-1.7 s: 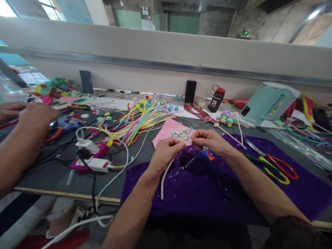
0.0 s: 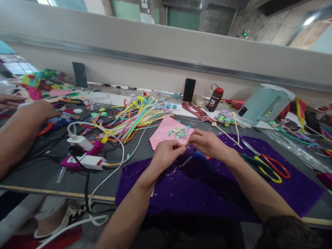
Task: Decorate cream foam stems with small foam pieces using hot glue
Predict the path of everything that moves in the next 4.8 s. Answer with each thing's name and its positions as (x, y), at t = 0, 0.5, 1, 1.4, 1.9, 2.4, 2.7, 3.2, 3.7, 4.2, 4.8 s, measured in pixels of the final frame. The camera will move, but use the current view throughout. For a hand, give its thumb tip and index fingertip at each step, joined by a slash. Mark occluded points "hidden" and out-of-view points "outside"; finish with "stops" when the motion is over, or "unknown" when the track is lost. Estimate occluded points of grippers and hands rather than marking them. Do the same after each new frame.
cream stem with bud tip: (153, 190) (155, 185) (156, 184) (156, 183) (163, 169) (163, 170) (163, 170) (163, 171) (162, 172) (165, 168) (171, 165)
left hand: (185, 148)/(184, 152) (185, 146)/(183, 152) (184, 146)/(184, 151) (184, 146)/(183, 152) (184, 143)/(182, 149) (185, 145)/(182, 150) (185, 145)/(185, 150) (186, 145)/(186, 151) (186, 146)/(185, 151) (184, 142)/(183, 146) (184, 143)/(181, 144)
right hand: (192, 144)/(188, 144) (192, 144)/(188, 144) (193, 144)/(187, 145) (193, 144)/(187, 145) (198, 135)/(193, 134) (191, 149)/(185, 137) (193, 144)/(188, 137) (192, 144)/(187, 142) (190, 147)/(187, 145) (197, 130)/(194, 125) (186, 139)/(187, 142)

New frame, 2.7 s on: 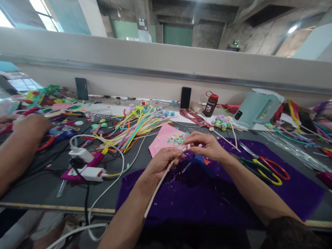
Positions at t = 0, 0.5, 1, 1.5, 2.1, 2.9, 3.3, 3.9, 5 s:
cream stem with bud tip: (163, 178) (163, 178) (162, 180) (165, 176) (170, 173) (172, 173) stops
left hand: (183, 152)/(184, 157) (184, 152)/(184, 158) (184, 152)/(183, 158) (182, 149)/(181, 153) (182, 149)/(179, 151) (184, 152)/(182, 152) (184, 151)/(181, 153) (185, 152)/(181, 153) (180, 147)/(178, 150)
right hand: (191, 150)/(185, 144) (189, 151)/(185, 149) (188, 153)/(185, 152) (194, 136)/(191, 132) (184, 146)/(185, 149) (188, 141)/(188, 143) (188, 141)/(187, 144) (187, 142)/(186, 145) (177, 156)/(181, 161)

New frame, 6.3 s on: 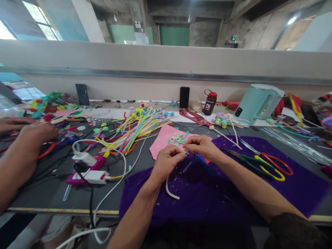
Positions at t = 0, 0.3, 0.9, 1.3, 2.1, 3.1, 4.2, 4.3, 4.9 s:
cream stem with bud tip: (168, 178) (171, 171) (184, 175) (186, 171) (186, 173) (188, 171) (182, 170) (183, 171) (156, 158)
left hand: (184, 155)/(183, 158) (183, 152)/(181, 155) (177, 147)/(181, 147) (179, 149)/(179, 145) (178, 149)/(176, 150) (179, 148)/(181, 148) (178, 148)/(179, 148) (179, 148)/(180, 148) (145, 135)/(144, 138)
right hand: (186, 148)/(184, 149) (191, 137)/(183, 137) (177, 156)/(179, 162) (178, 154)/(181, 160) (176, 158)/(180, 163) (179, 155)/(182, 161) (177, 157)/(180, 164) (178, 156)/(180, 163) (187, 176)/(196, 182)

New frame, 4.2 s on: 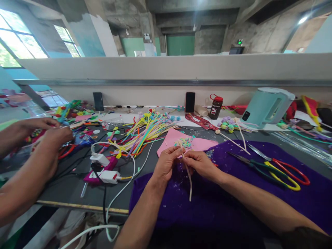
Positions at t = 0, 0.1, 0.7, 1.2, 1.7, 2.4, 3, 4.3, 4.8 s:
cream stem with bud tip: (188, 173) (189, 174) (163, 160) (163, 166) (177, 169) (177, 165) (178, 172) (183, 180) (182, 179)
blue hot glue gun: (211, 158) (211, 158) (211, 158) (211, 158) (211, 158) (211, 158) (211, 158) (209, 160) (235, 144)
left hand: (184, 151)/(185, 151) (185, 151)/(186, 151) (153, 138)/(153, 141) (159, 140)/(161, 141) (183, 148)/(185, 152) (177, 145)/(179, 147) (185, 148)/(185, 150) (194, 156)/(193, 159) (193, 154)/(191, 158)
right hand: (183, 159)/(186, 167) (184, 158)/(186, 165) (193, 178)/(202, 184) (196, 165)/(193, 166) (185, 168)/(184, 171) (244, 127)/(241, 126) (210, 135)/(207, 135) (214, 173)/(215, 165) (240, 155)/(233, 148)

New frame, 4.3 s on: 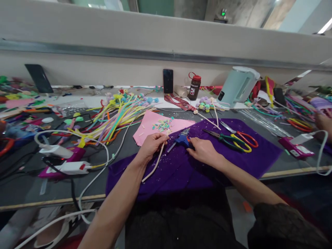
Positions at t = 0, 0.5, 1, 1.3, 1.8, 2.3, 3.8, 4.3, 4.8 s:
blue hot glue gun: (183, 140) (202, 122) (196, 124) (194, 125) (193, 130) (195, 132) stops
left hand: (169, 137)/(168, 140) (168, 135)/(167, 139) (168, 135)/(167, 139) (167, 135)/(167, 139) (169, 139)/(167, 143) (169, 141)/(168, 145) (171, 145)/(171, 146) (171, 145)/(171, 146) (170, 143)/(171, 143)
right hand: (188, 150)/(190, 143) (208, 132)/(203, 126) (203, 136)/(201, 132) (201, 139)/(198, 134) (198, 138)/(195, 137) (199, 137)/(197, 136) (246, 135)/(248, 133) unknown

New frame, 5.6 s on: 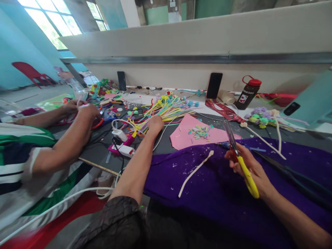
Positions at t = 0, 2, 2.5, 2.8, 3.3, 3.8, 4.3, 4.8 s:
red and yellow handled scissors: (238, 156) (226, 161) (227, 163) (233, 154) (235, 155) (232, 158) (231, 158) (239, 153)
plain long cream stem: hidden (165, 107) (158, 93) (150, 83) (154, 84) (153, 83) (144, 77) (177, 150)
left hand: (162, 121)/(163, 120) (167, 110)/(167, 110) (160, 97)/(159, 97) (152, 85)/(150, 83) (155, 87)/(156, 88) (158, 88)/(158, 89) (147, 80)/(148, 79) (186, 135)/(189, 131)
right hand: (234, 163)/(232, 144) (224, 172)/(223, 149) (224, 172)/(222, 150) (228, 163)/(227, 144) (230, 163)/(227, 145) (227, 167)/(224, 148) (226, 169)/(224, 149) (236, 162)/(227, 145)

